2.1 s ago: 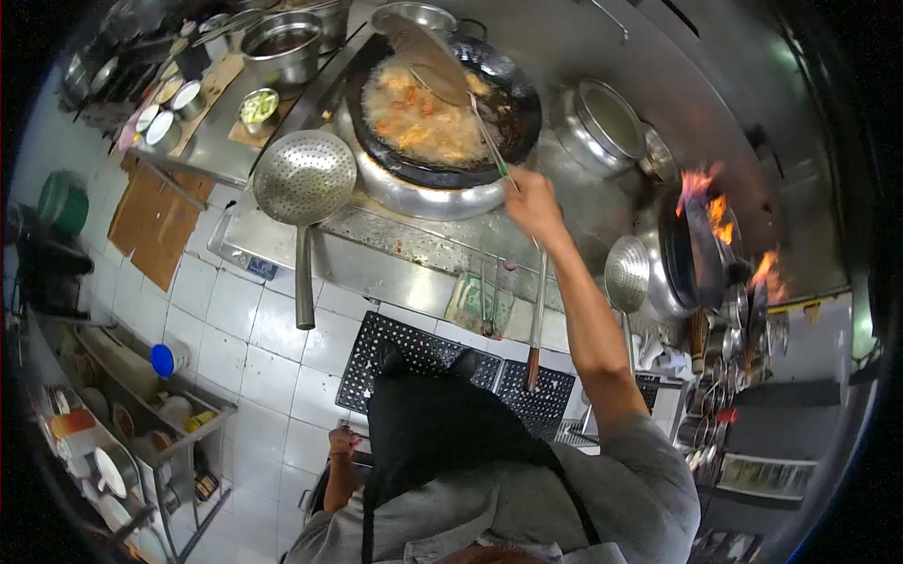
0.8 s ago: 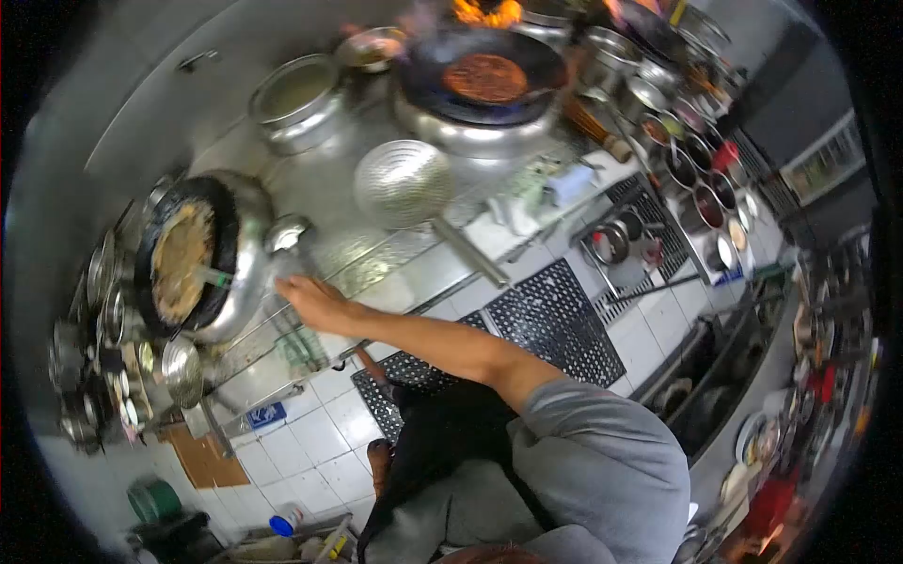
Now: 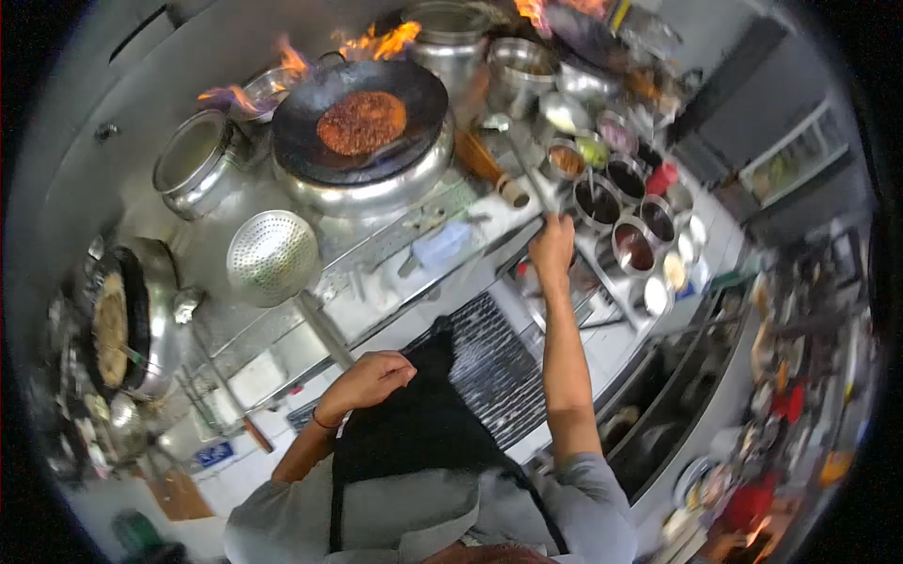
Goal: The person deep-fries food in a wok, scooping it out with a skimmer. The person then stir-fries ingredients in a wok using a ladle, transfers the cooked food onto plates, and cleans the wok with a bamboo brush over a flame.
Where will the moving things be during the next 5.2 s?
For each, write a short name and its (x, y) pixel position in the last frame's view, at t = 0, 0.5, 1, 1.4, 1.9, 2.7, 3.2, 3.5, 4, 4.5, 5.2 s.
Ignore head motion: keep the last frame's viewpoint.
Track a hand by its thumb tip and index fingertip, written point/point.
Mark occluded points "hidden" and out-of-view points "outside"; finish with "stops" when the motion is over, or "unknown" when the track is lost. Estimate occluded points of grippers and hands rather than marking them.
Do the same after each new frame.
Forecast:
black stir-fry wok: (361, 120) (361, 120) (360, 114) (369, 126) (373, 122) (359, 126) (355, 127) (351, 128) (355, 125) (341, 118) (321, 128)
long steel ladle with wooden handle: (525, 169) (528, 127) (406, 121) (440, 101) (469, 121) (429, 88) (414, 107) (407, 108) (403, 103) hidden hidden
left hand: (411, 371)/(403, 374) (435, 214)/(430, 219) (408, 150)/(395, 145) (436, 161)/(423, 174) (423, 133)/(408, 149) (412, 164)/(401, 180) (397, 182)/(377, 145) (389, 183)/(374, 146) (386, 180)/(376, 146) (413, 162)/(388, 145) (343, 282)/(335, 265)
right hand: (542, 237)/(548, 216) (549, 180)/(553, 161) (461, 142)/(455, 131) (508, 122)/(497, 107) (547, 132)/(527, 115) (496, 113)/(483, 94) (470, 135)/(461, 118) (455, 135)/(443, 117) (444, 127)/(432, 110) (396, 149)/(382, 141) (272, 309)/(260, 306)

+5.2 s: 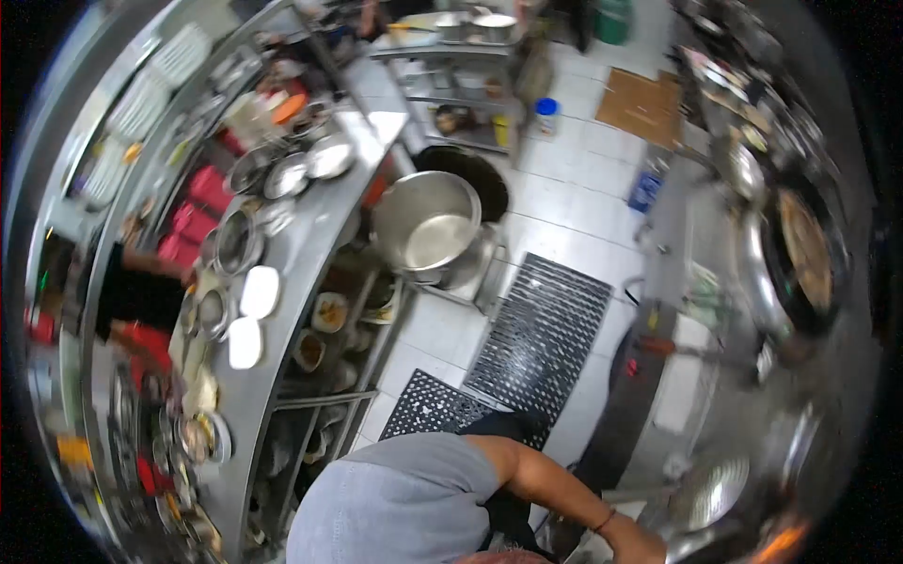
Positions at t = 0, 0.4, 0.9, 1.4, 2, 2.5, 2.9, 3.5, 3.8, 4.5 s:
right hand: (690, 478)/(701, 468) outside outside unknown

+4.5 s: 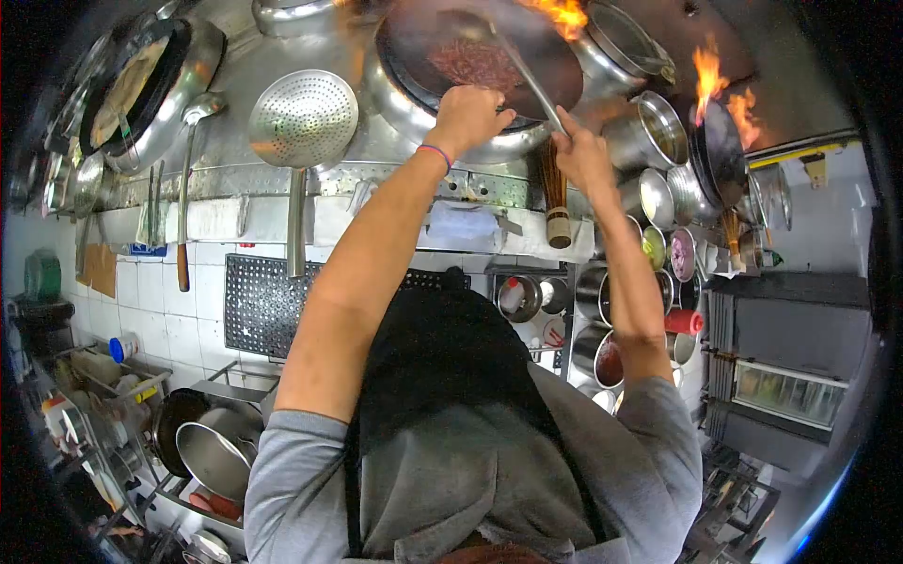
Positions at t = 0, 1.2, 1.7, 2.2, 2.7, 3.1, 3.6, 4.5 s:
long steel ladle with wooden handle: (529, 79) (586, 139) (566, 116) (564, 114) (583, 75) (545, 71) (556, 121) (550, 94)
left hand: (515, 114)/(494, 107) (533, 111)/(511, 119) (525, 126)/(502, 135) (524, 112)/(500, 122) (504, 102)/(486, 112) (506, 101)/(484, 109) (507, 101)/(484, 108) (488, 152)/(468, 159)
right hand: (558, 135)/(556, 110) (661, 206)/(651, 174) (614, 170)/(608, 144) (614, 170)/(607, 145) (619, 150)/(619, 120) (574, 134)/(574, 110) (599, 181)/(595, 152) (579, 154)/(583, 129)

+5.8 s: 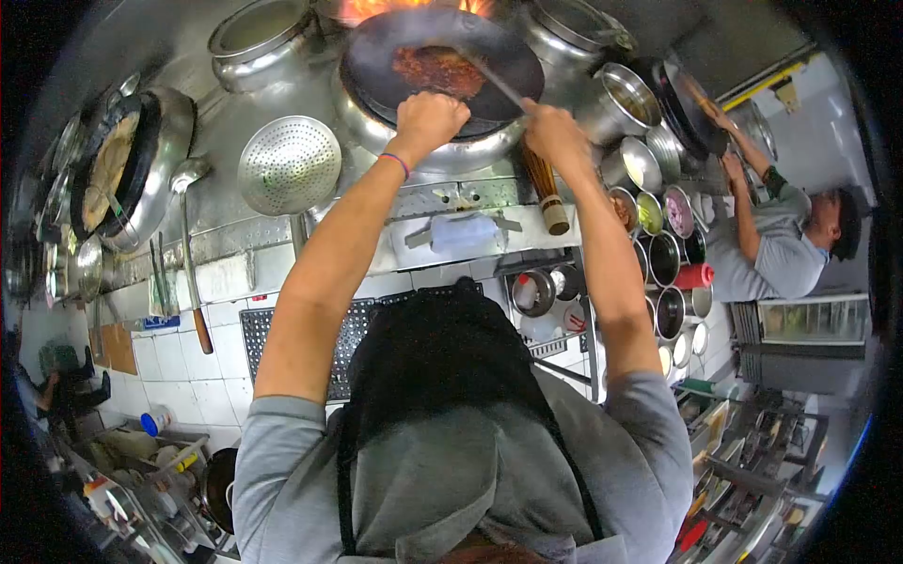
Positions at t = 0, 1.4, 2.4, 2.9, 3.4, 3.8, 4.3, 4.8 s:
long steel ladle with wooden handle: (501, 85) (545, 127) (520, 85) (528, 105) (505, 73) (520, 105) (525, 109) (497, 113)
white cloth: hidden hidden hidden (366, 226) (359, 279) (342, 277) (404, 119) (425, 124)
left hand: (464, 108)/(450, 118) (476, 121)/(460, 128) (458, 127)/(444, 139) (391, 235)/(355, 221) (355, 270)/(355, 258) (317, 281)/(358, 240) (378, 97)/(407, 106) (429, 110)/(432, 113)
right hand: (541, 122)/(537, 95) (618, 181)/(607, 148) (557, 154)/(560, 132) (519, 147)/(529, 141) (504, 98)/(504, 97) (563, 153)/(550, 125) (556, 171)/(556, 143) (532, 171)/(530, 140)

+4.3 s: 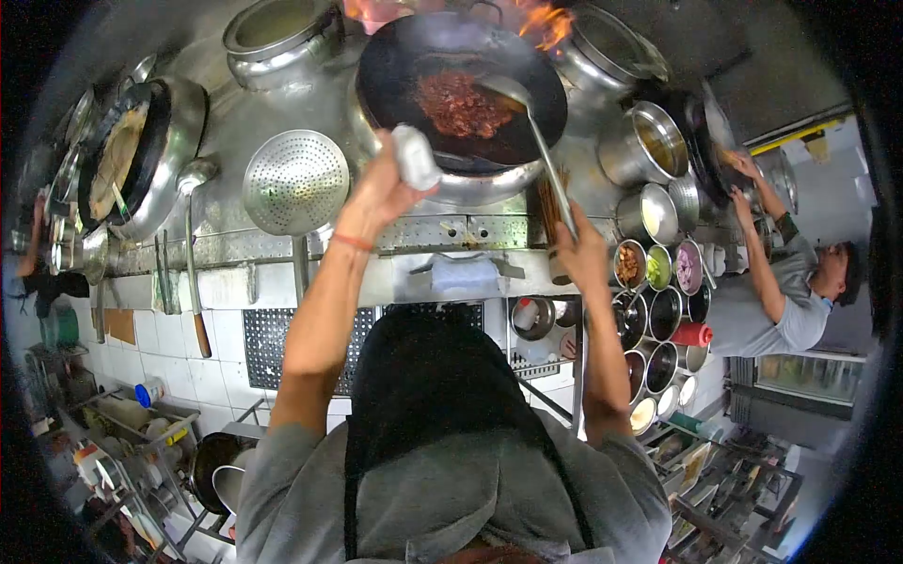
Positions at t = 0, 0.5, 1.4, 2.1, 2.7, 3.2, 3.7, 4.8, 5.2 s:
black stir-fry wok: (463, 90) (465, 89) (459, 113) (470, 106) (479, 143) (483, 154) (535, 297) (474, 502) (469, 501)
long steel ladle with wooden handle: (546, 158) (516, 157) (559, 210) (585, 148) (541, 186) (501, 257) (524, 498) outside outside
white cloth: (415, 157) (438, 157) (446, 182) (463, 186) (423, 250) (401, 249) (384, 357) (415, 497) (409, 487)
left hand: (389, 130)/(419, 142) (444, 141)/(447, 146) (451, 164)/(453, 167) (463, 165)/(469, 172) (431, 231)/(431, 239) (409, 265)/(419, 241) (405, 364)/(401, 356) (417, 500)/(414, 498) (412, 491)/(410, 489)
right hand: (568, 229)/(573, 200) (543, 225)/(546, 191) (597, 265)/(593, 233) (578, 145)/(583, 155) (563, 194)/(542, 195) (498, 280)/(483, 275) (487, 512)/(497, 496) outside outside

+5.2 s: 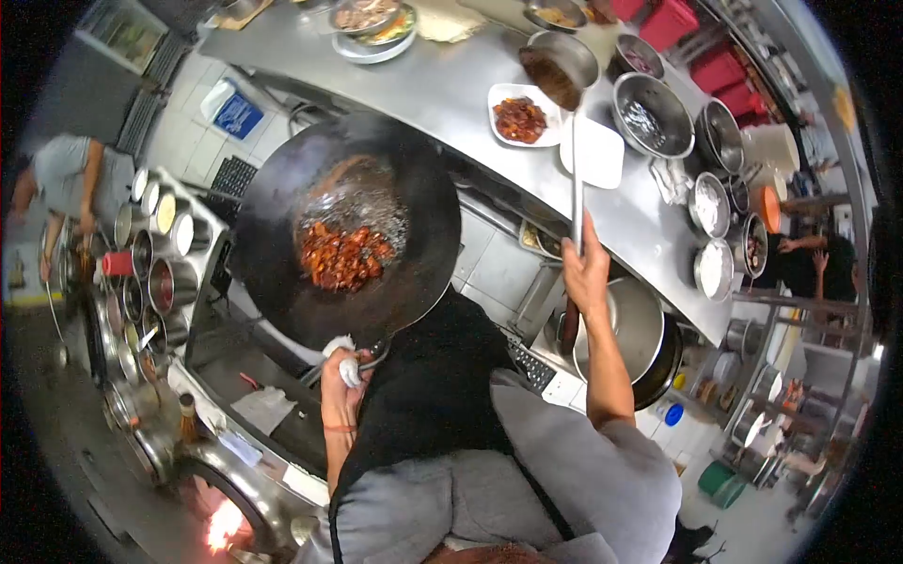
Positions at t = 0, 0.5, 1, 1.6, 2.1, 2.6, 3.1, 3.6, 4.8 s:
black stir-fry wok: (346, 233) (326, 245) (342, 312) (375, 330) (413, 278) (431, 280) (415, 280) (397, 293) (387, 330)
long steel ladle with wooden handle: (577, 176) (436, 287) (440, 335) (411, 369) (511, 331) (627, 230) (647, 212) (523, 273) (573, 189)
white cloth: (344, 362) (350, 314) (369, 389) (390, 419) (406, 404) (420, 387) (413, 385) (412, 388) (400, 420)
left hand: (347, 352)/(349, 353) (342, 294)/(347, 305) (362, 373)/(369, 379) (390, 408)/(392, 410) (412, 391)/(413, 393) (426, 377)/(429, 384) (415, 373)/(417, 381) (413, 375)/(413, 380) (398, 406)/(400, 413)
right hand: (568, 245)/(583, 211) (451, 356)/(458, 317) (451, 348)/(453, 352) (436, 391)/(431, 387) (540, 360)/(530, 350) (617, 257)/(616, 248) (637, 264)/(649, 238) (535, 307)/(534, 280) (577, 233)/(586, 202)

